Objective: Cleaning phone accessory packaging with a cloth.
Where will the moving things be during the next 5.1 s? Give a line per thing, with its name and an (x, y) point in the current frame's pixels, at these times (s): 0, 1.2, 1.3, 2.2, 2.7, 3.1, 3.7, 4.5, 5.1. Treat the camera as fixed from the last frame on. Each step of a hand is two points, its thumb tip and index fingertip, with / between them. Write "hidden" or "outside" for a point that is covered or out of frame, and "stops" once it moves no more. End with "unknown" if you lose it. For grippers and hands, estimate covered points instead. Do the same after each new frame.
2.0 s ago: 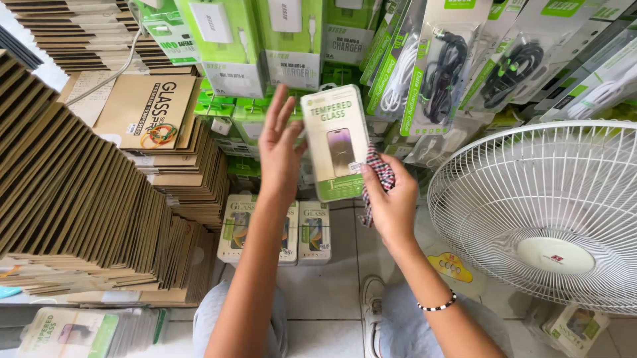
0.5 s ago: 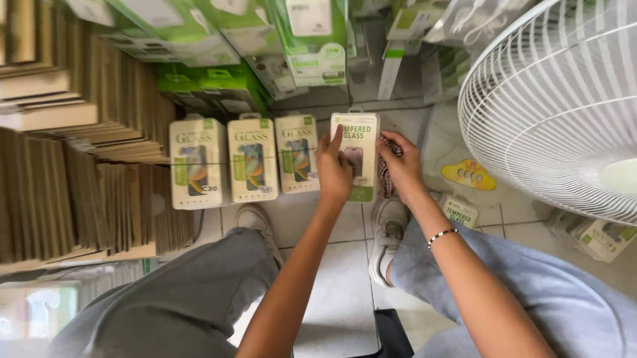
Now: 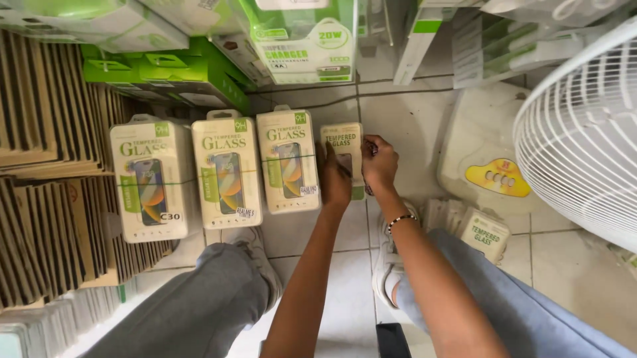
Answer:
red checkered cloth: (370, 159) (322, 139) (352, 121) (470, 293) (483, 316) (595, 356) hidden hidden hidden
white-green tempered glass package: (343, 159) (302, 163) (297, 165) (305, 178) stops
white-green tempered glass package: (484, 237) (484, 237) (484, 237) (471, 244) (487, 267) (587, 291) (380, 56) hidden (200, 226)
left hand: (342, 170)/(328, 143) (321, 204)/(295, 174) (327, 204)/(301, 170) (444, 245)/(445, 224) (473, 261)/(453, 232) (578, 274)/(577, 219) unknown
right hand: (363, 143)/(364, 136) (314, 142)/(309, 125) (339, 123)/(338, 102) (484, 270)/(484, 260) (497, 289)/(495, 280) (611, 333)/(606, 295) unknown

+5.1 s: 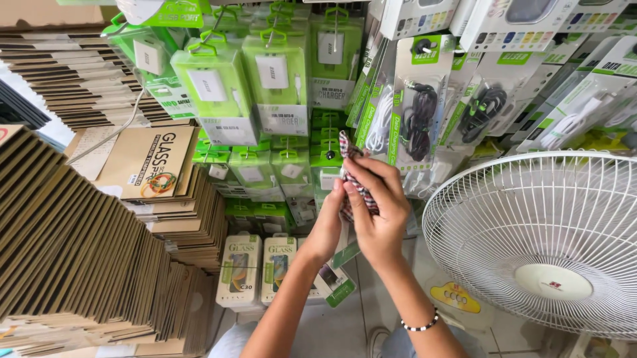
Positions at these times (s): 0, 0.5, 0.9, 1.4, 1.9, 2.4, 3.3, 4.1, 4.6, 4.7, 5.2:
red checkered cloth: (355, 179) (354, 184) (350, 166) (370, 154) (353, 158) (339, 173) (342, 193) (323, 194) (314, 205) (342, 189) (290, 241)
white-green tempered glass package: (345, 227) (349, 210) (342, 204) (348, 204) (339, 186) (340, 180) (330, 190) (304, 184) (294, 184) (297, 190) (298, 193)
left hand: (343, 175)/(370, 175) (322, 171)/(361, 170) (325, 174)/(359, 172) (327, 175)/(359, 171) (312, 166)/(353, 159) (308, 160)/(352, 159) (288, 165)/(338, 158) (255, 163)/(304, 146) (253, 168)/(281, 151) (252, 171)/(282, 158) (273, 167)/(300, 172)
right hand: (344, 181)/(343, 161) (363, 180)/(353, 160) (343, 184)/(350, 149) (362, 169)/(375, 138) (342, 188)/(350, 151) (337, 202)/(346, 166) (340, 206)/(346, 173) (330, 217)/(321, 189) (322, 223)/(312, 201) (352, 201)/(341, 182) (307, 257)/(286, 238)

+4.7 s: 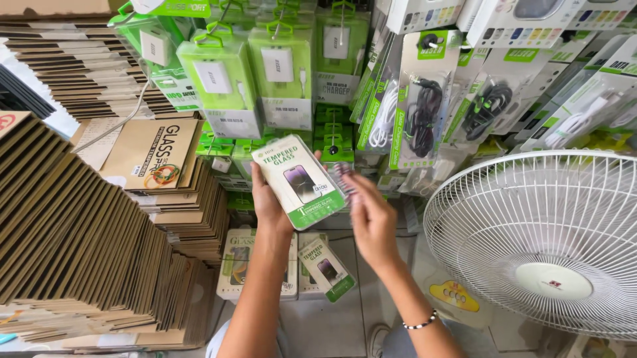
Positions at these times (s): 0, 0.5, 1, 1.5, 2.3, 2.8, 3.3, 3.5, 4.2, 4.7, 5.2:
red checkered cloth: (343, 181) (291, 230) (311, 209) (362, 167) (339, 212) (307, 196) (332, 186) (338, 198) (344, 193) (400, 171) (352, 195)
white-green tempered glass package: (299, 182) (299, 186) (317, 199) (346, 214) (275, 193) (297, 191) (312, 189) (315, 185) (344, 211) (356, 209) (334, 193)
left hand: (255, 162)/(285, 150) (275, 159)/(302, 165) (297, 159)/(321, 152) (359, 175)/(361, 157) (223, 179)/(248, 177) (289, 183)/(293, 183) (299, 183)/(305, 181) (307, 175)/(309, 181) (350, 177)/(359, 193) (362, 219)/(375, 160) (345, 197)/(354, 160)
right hand: (353, 194)/(342, 175) (307, 247)/(287, 228) (326, 226)/(309, 206) (374, 172)/(362, 151) (339, 209)/(323, 198) (313, 206)/(300, 189) (338, 192)/(327, 171) (343, 196)/(325, 181) (349, 196)/(333, 183) (415, 173)/(410, 146) (353, 193)/(346, 175)

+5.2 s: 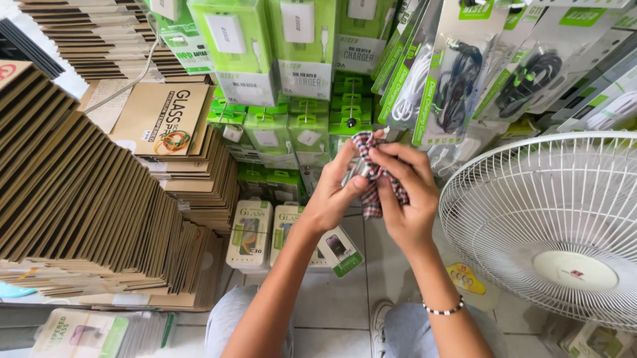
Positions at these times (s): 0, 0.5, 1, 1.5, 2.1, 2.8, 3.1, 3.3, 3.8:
red checkered cloth: (376, 174) (390, 160) (392, 162) (409, 173) (400, 177) (398, 185) (388, 160) (346, 142) (342, 150)
white-green tempered glass package: (356, 171) (352, 191) (356, 194) (369, 174) (368, 184) (355, 164) (359, 179) (363, 174) (354, 160)
left hand: (369, 176)/(379, 136) (351, 153)/(379, 143) (366, 167)/(380, 141) (383, 211)/(378, 142) (376, 217)/(382, 162) (375, 186)/(369, 141) (334, 127)/(364, 115) (336, 121)/(366, 120) (333, 128)/(350, 108)
right hand: (377, 172)/(371, 152) (389, 153)/(382, 139) (384, 157)/(377, 150) (403, 158)/(394, 149) (401, 165)/(392, 178) (394, 174)/(383, 177) (401, 150)/(404, 121) (345, 156)/(344, 122) (345, 168)/(343, 134)

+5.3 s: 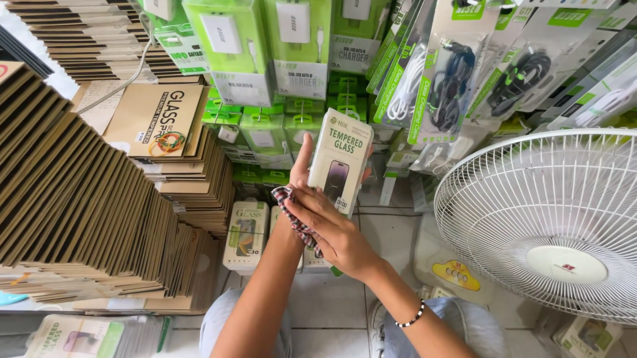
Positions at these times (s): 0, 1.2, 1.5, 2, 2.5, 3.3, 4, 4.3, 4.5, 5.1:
red checkered cloth: (297, 217) (386, 143) (365, 210) (358, 242) (354, 249) (350, 215) (490, 356) outside outside outside
white-green tempered glass package: (338, 166) (354, 194) (338, 194) (330, 237) (329, 241) (332, 239) (340, 243) stops
white-green tempered glass package: hidden hidden hidden (443, 297) (443, 297) (443, 297) (443, 297) (449, 317) (439, 317) (453, 323)
left hand: (299, 121)/(359, 142) (364, 172)/(372, 160) (330, 171)/(333, 162) (328, 250)/(307, 232) (327, 257)/(310, 240) (340, 248)/(308, 240) (559, 298)/(558, 291) (456, 318)/(450, 314) (427, 327)/(420, 309) (452, 329)/(437, 315)
right hand: (302, 224)/(283, 202) (382, 149)/(385, 121) (352, 190)/(354, 178) (350, 229)/(344, 222) (349, 235)/(341, 225) (350, 216)/(341, 200) (495, 338)/(495, 328) (470, 344)/(470, 338) (457, 345)/(460, 341) (466, 348)/(465, 347)

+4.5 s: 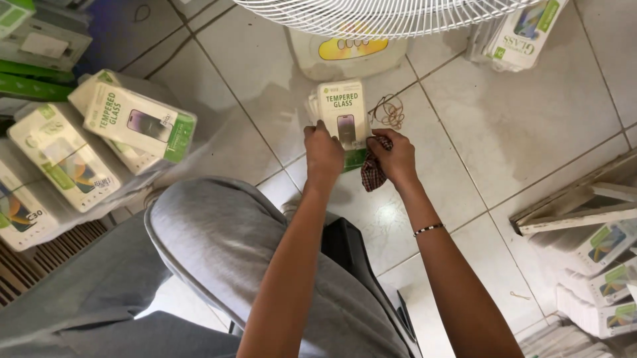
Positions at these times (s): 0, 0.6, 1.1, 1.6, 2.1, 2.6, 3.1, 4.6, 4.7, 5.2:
red checkered cloth: (374, 165) (379, 174) (298, 158) hidden hidden hidden hidden hidden hidden hidden
white-green tempered glass package: (343, 122) (352, 125) (218, 61) hidden outside outside outside outside outside outside
left hand: (334, 141)/(322, 126) (349, 134)/(333, 126) (202, 113)/(175, 22) unknown
right hand: (368, 142)/(372, 134) (370, 145)/(372, 142) (268, 116)/(265, 87) unknown

